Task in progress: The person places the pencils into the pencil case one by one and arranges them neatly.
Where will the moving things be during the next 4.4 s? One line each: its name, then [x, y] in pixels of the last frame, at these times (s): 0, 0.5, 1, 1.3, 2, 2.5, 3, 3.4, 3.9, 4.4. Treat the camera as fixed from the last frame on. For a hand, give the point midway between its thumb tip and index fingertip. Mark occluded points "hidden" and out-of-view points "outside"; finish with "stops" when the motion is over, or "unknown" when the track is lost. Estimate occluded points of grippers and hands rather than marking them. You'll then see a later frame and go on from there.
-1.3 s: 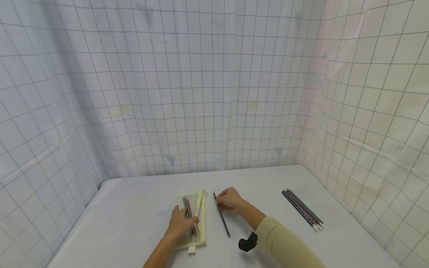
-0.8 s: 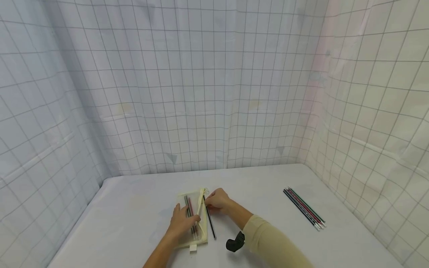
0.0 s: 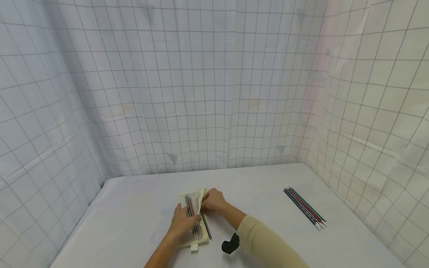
right hand: [193, 207] [191, 209] [192, 206] [198, 204] [213, 198] [227, 196] [239, 196] [249, 195] [266, 194] [282, 195]

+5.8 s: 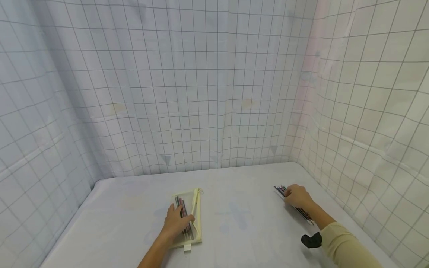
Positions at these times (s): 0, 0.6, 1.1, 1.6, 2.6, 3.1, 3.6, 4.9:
dark striped pencil with white eraser: [292, 205] [282, 203] [269, 203] [256, 205] [227, 211] [211, 214] [201, 217] hidden
right hand: [278, 199] [270, 193] [259, 193] [246, 196] [217, 202] [202, 206] [191, 206] [188, 208]

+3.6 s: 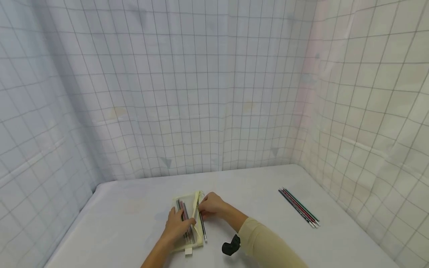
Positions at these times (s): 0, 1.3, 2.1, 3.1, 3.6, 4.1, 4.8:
right hand: [192, 209] [189, 211] [209, 203] [236, 200] [251, 197] [268, 194] [282, 200]

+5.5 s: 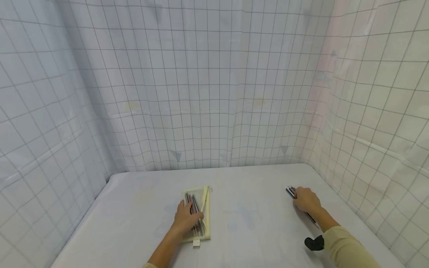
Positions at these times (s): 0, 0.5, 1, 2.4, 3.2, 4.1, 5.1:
dark blue pencil with white eraser: [302, 206] [290, 204] [269, 205] [229, 206] [209, 214] hidden hidden
right hand: [289, 200] [277, 197] [259, 192] [221, 195] [199, 201] [193, 206] [204, 200]

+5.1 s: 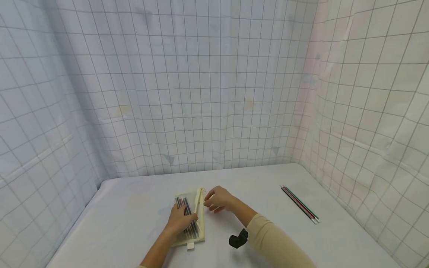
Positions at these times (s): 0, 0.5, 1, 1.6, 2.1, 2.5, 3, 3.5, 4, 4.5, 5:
dark striped pencil with white eraser: hidden hidden hidden hidden hidden hidden [298, 205] [297, 205] [292, 202] [276, 202] [260, 203]
right hand: [198, 203] [214, 198] [229, 196] [241, 198] [258, 196] [273, 194] [286, 200] [285, 201] [278, 195] [266, 194] [251, 195]

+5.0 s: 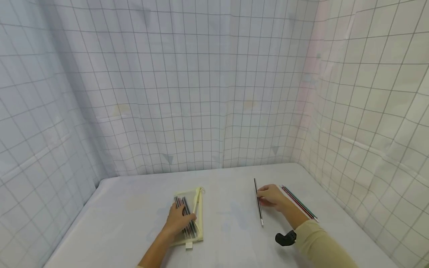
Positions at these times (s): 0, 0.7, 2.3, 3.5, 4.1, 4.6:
dark striped pencil with white eraser: [259, 203] [234, 207] hidden hidden hidden hidden
right hand: [250, 194] [225, 197] [187, 210] [195, 205] [210, 198] [228, 196]

